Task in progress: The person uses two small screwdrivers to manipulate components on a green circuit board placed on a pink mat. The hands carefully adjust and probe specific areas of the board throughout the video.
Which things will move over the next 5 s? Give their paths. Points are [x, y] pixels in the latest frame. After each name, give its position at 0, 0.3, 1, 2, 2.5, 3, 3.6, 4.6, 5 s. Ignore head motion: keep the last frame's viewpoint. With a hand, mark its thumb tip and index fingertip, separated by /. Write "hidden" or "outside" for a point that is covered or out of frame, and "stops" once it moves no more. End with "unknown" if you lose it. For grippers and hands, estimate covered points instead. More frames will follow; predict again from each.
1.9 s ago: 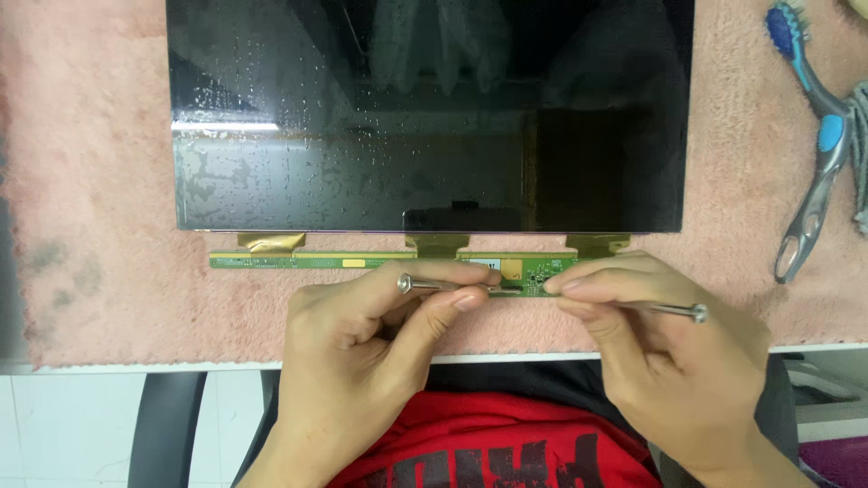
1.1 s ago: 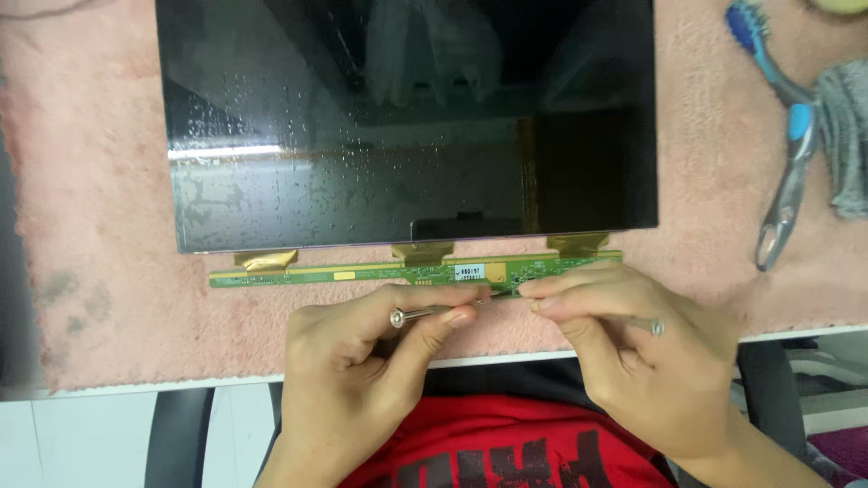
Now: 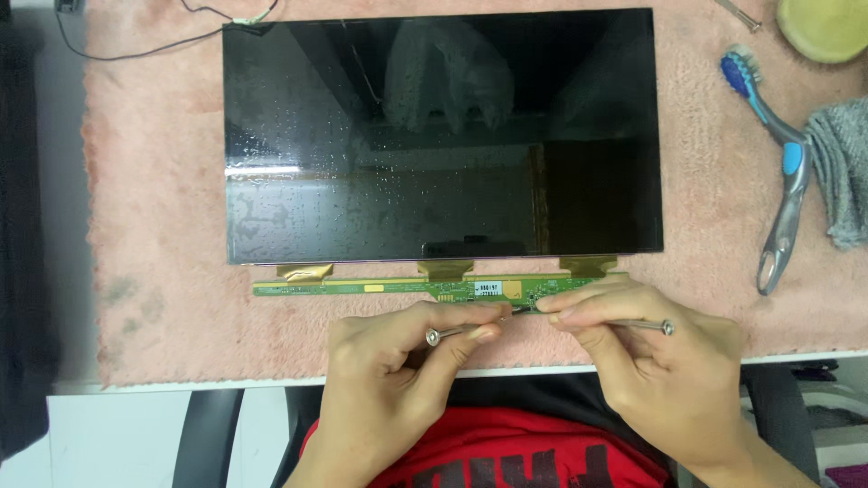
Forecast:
small silver precision screwdriver: [477, 323] [476, 320] [483, 319] [478, 316] [479, 314] [477, 313] [470, 309] [481, 308] [480, 305]
small silver precision screwdriver: [601, 317] [615, 309] [607, 315] [610, 307] [610, 308] [613, 304] [644, 291] [623, 298] [625, 298]
left hand: [487, 330]/[496, 315] [487, 327]/[495, 310] [486, 326]/[497, 305] [485, 323]/[491, 305] [487, 320]/[492, 302] [485, 317]/[492, 297] [482, 310]/[483, 293] [492, 311]/[495, 292] [492, 308]/[496, 289]
right hand: [559, 317]/[559, 317] [578, 313]/[581, 311] [566, 314]/[568, 314] [568, 312]/[575, 306] [569, 311]/[576, 308] [572, 307]/[583, 302] [589, 289]/[607, 291] [572, 286]/[603, 286] [571, 287]/[603, 286]

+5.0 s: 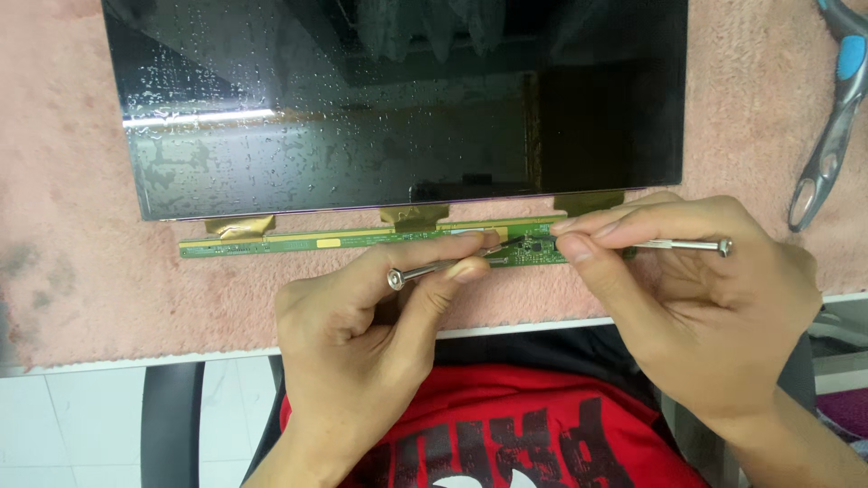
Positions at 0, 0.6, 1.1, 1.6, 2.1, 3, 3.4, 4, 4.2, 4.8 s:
left hand: [469, 264]/[474, 239] [467, 258]/[475, 234] [468, 262]/[474, 240] [472, 265]/[476, 242] [467, 264]/[473, 243] [472, 261]/[478, 246] [461, 272]/[469, 254] stops
right hand: [567, 232]/[606, 230] [564, 236]/[606, 233] [569, 239]/[613, 233] [564, 236]/[606, 232] [572, 235]/[617, 233] [565, 241]/[592, 250] [576, 246]/[606, 241] [572, 253]/[592, 248] [576, 243]/[592, 254] [571, 248]/[587, 256]

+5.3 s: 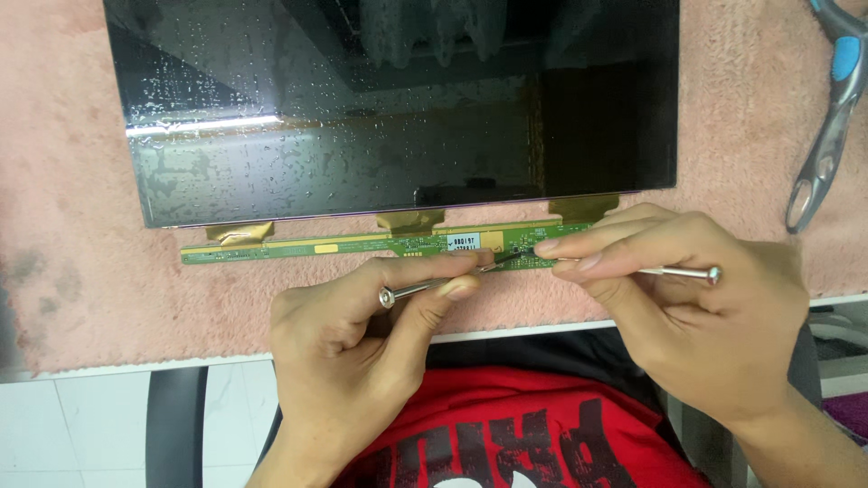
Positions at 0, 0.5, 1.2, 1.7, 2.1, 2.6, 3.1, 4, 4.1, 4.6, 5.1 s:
small silver precision screwdriver: [450, 277] [451, 281] [454, 280] [455, 286] [457, 279] [447, 286] [461, 283] [461, 284] [463, 286] stops
small silver precision screwdriver: [624, 266] [628, 262] [625, 265] [626, 265] [626, 267] [640, 253] [631, 262] [628, 264] [635, 262] [629, 263] [655, 254]
left hand: [460, 279]/[467, 266] [465, 282]/[471, 269] [464, 282]/[471, 266] [467, 287]/[473, 273] [470, 281]/[469, 271] [460, 286]/[464, 274] [472, 287]/[475, 272] [474, 285]/[476, 269] [472, 288]/[478, 274] stops
right hand: [567, 254]/[581, 268] [562, 265]/[589, 261] [566, 262]/[584, 264] [561, 268]/[581, 265] [566, 264]/[584, 266] [574, 261]/[605, 254] [569, 262]/[601, 263] [573, 262]/[597, 263] [569, 262]/[600, 259] [567, 264]/[596, 265] [575, 262]/[610, 255]

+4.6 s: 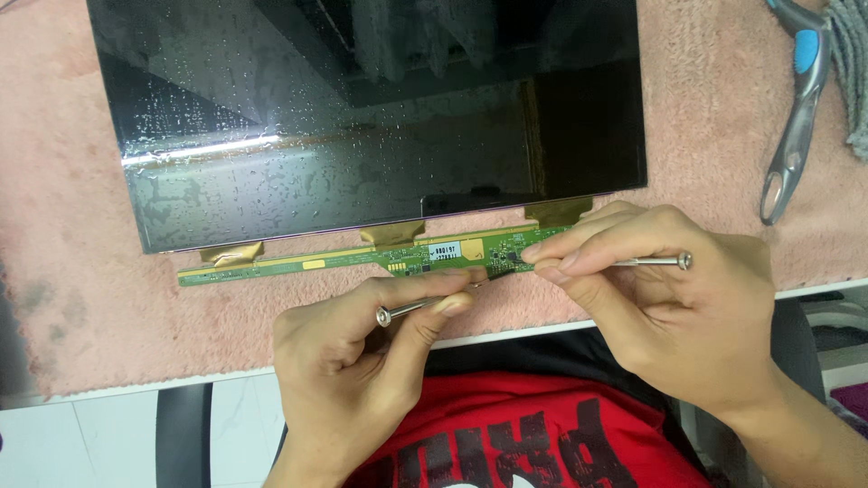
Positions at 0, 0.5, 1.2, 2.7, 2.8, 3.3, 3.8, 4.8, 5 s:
small silver precision screwdriver: [445, 296] [443, 298] [440, 289] [438, 290] [439, 288] [438, 280] stops
small silver precision screwdriver: [602, 263] [625, 253] [610, 263] [605, 268] [604, 269] [612, 259] [606, 259] stops
left hand: [456, 297]/[457, 285] [456, 298]/[457, 287] [448, 290]/[451, 277] [450, 288]/[449, 272] [448, 286]/[448, 270] [450, 283]/[453, 262] [449, 277]/[451, 257] [453, 276]/[457, 260] [452, 276]/[458, 259]

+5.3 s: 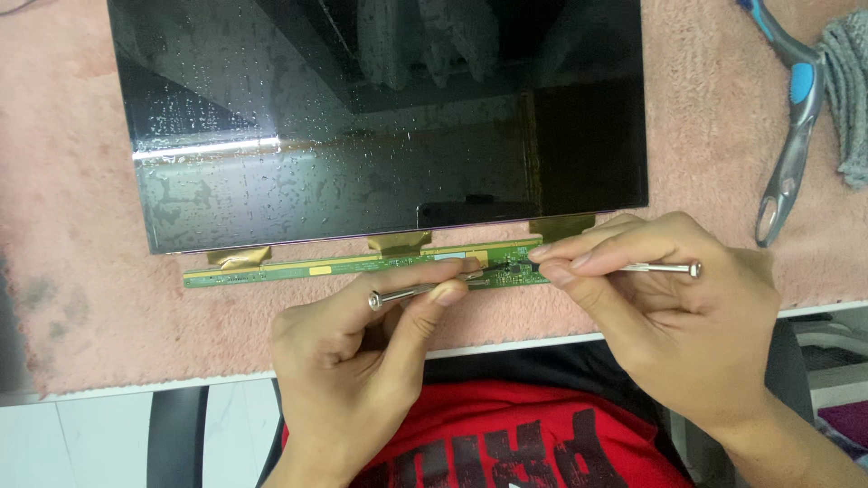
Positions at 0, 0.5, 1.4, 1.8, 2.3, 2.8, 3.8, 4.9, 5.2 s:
small silver precision screwdriver: [439, 285] [442, 289] [457, 298] stops
small silver precision screwdriver: [612, 267] [623, 264] [612, 289] [647, 271] [620, 280] [615, 281] [632, 276] [614, 285] [634, 271]
left hand: [450, 284]/[457, 269] [453, 289]/[458, 276] [471, 306]/[472, 286] [472, 302]/[480, 286] [467, 306]/[480, 282] [472, 305]/[480, 284] stops
right hand: [548, 266]/[577, 266] [553, 268]/[585, 259] [552, 283]/[567, 292] [583, 280]/[611, 279] [568, 289]/[590, 291] [558, 289]/[584, 293] [563, 289]/[587, 284] [548, 287]/[570, 294] [564, 282]/[590, 286]

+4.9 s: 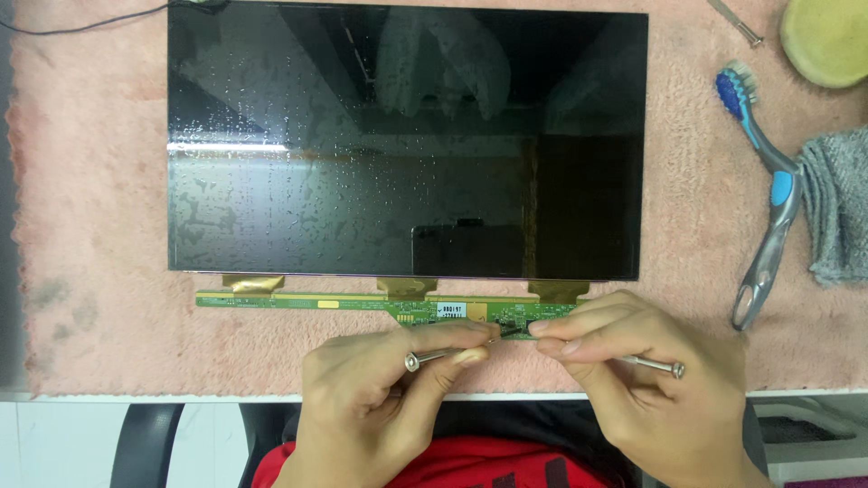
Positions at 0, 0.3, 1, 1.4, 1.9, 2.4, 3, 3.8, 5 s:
small silver precision screwdriver: [462, 347] [459, 347] [467, 351] [457, 346] [457, 343] [448, 331] [449, 327] [450, 336] [453, 339]
small silver precision screwdriver: [604, 352] [624, 342] [612, 349] [613, 349] [609, 348] [594, 334] [588, 328] [590, 340] [598, 341]
left hand: [475, 350]/[485, 336] [474, 353]/[484, 336] [471, 354]/[487, 341] [466, 350]/[476, 332] [465, 350]/[473, 335] [461, 338]/[474, 326] [471, 343]/[485, 329] [472, 354]/[485, 335] [472, 353]/[484, 336]
right hand: [543, 346]/[563, 355] [558, 342]/[582, 350] [547, 345]/[565, 353] [549, 341]/[567, 353] [550, 342]/[571, 352] [544, 338]/[557, 345] [544, 331]/[554, 339] [542, 346]/[556, 353] [550, 346]/[560, 353]

